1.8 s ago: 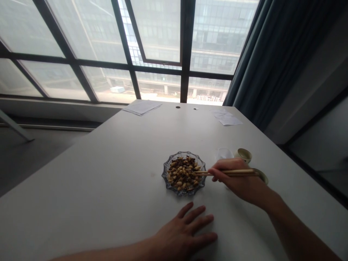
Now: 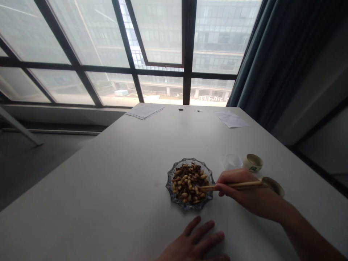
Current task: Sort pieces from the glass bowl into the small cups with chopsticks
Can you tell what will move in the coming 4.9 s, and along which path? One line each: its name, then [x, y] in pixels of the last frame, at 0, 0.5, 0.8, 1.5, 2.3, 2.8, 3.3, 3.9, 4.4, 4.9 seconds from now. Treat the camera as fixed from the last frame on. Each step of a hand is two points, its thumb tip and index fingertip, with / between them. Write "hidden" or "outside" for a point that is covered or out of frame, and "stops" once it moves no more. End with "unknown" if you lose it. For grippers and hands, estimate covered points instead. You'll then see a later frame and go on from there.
pair of wooden chopsticks: [232, 186] [236, 184] [233, 185] [224, 189] [277, 174] [314, 163] [240, 179] [231, 181] [289, 175] [314, 169]
right hand: [215, 182]/[221, 194] [218, 178]/[223, 192] [217, 180]/[220, 191] [205, 183]/[211, 198] unknown

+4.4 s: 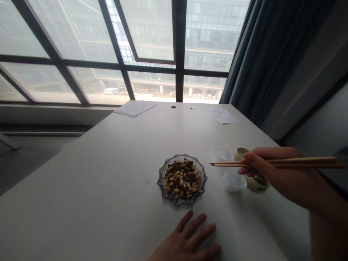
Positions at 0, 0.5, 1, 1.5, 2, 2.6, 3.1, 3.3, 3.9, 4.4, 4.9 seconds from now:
pair of wooden chopsticks: [273, 163] [295, 158] [298, 148] [224, 174] [220, 176] [225, 174] [218, 178] [221, 175] [219, 182] [215, 179] [216, 181]
right hand: [242, 155]/[243, 168] [267, 154]/[272, 160] [267, 142]/[269, 150] [209, 175]/[210, 181] [205, 174]/[207, 182] [206, 172]/[209, 182] [200, 177]/[204, 188] [203, 172]/[206, 183] [201, 178]/[206, 192] [199, 179]/[203, 189] [199, 180]/[204, 192]

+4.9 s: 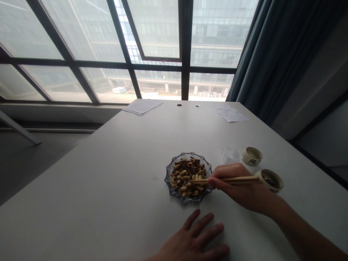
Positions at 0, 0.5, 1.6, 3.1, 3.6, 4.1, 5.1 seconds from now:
pair of wooden chopsticks: [225, 181] [229, 178] outside [231, 175] [231, 173] [232, 170] [224, 176]
right hand: [207, 178]/[212, 191] [209, 174]/[213, 186] [310, 141]/[313, 152] [213, 175]/[214, 182] [212, 174]/[211, 178] [215, 170]/[214, 175] [208, 173]/[209, 183]

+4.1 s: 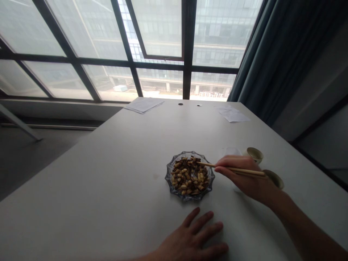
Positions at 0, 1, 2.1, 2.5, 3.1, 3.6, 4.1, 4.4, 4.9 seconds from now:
pair of wooden chopsticks: [233, 169] [225, 175] [309, 154] [326, 161] [311, 155] [239, 171] [240, 168] [229, 172] [225, 171]
small dark seed: hidden hidden [241, 151] [275, 173] hidden hidden hidden hidden hidden
left hand: [211, 257]/[225, 247] [210, 257]/[225, 248] [211, 254]/[226, 246] [206, 249]/[224, 242] [208, 249]/[224, 243] [210, 255]/[225, 246] [210, 253]/[225, 247] [210, 254]/[226, 247] [211, 257]/[226, 247]
right hand: [215, 169]/[215, 173] [208, 171]/[210, 181] [308, 134]/[296, 146] [292, 153]/[295, 160] [278, 147]/[281, 157] [219, 170]/[218, 176] [221, 168]/[220, 173] [217, 167]/[214, 176] [213, 170]/[211, 175]

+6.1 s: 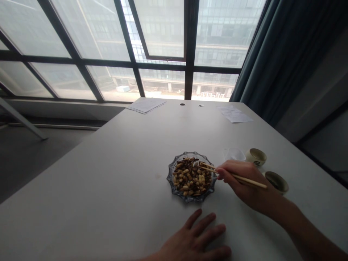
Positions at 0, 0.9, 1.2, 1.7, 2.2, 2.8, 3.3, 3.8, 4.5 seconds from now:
pair of wooden chopsticks: [233, 176] [229, 177] [234, 173] [225, 175] [226, 175] [230, 173] [272, 167] [322, 160] [239, 180]
right hand: [217, 171]/[218, 181] [215, 175]/[211, 180] [219, 169]/[217, 177] [213, 173]/[213, 183] [213, 171]/[213, 181] [218, 164]/[213, 174] unknown

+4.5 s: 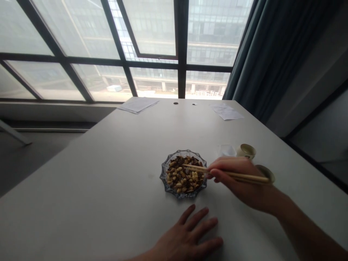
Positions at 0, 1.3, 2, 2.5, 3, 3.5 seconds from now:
pair of wooden chopsticks: [227, 174] hidden [212, 170] [208, 172] [202, 179] [201, 180]

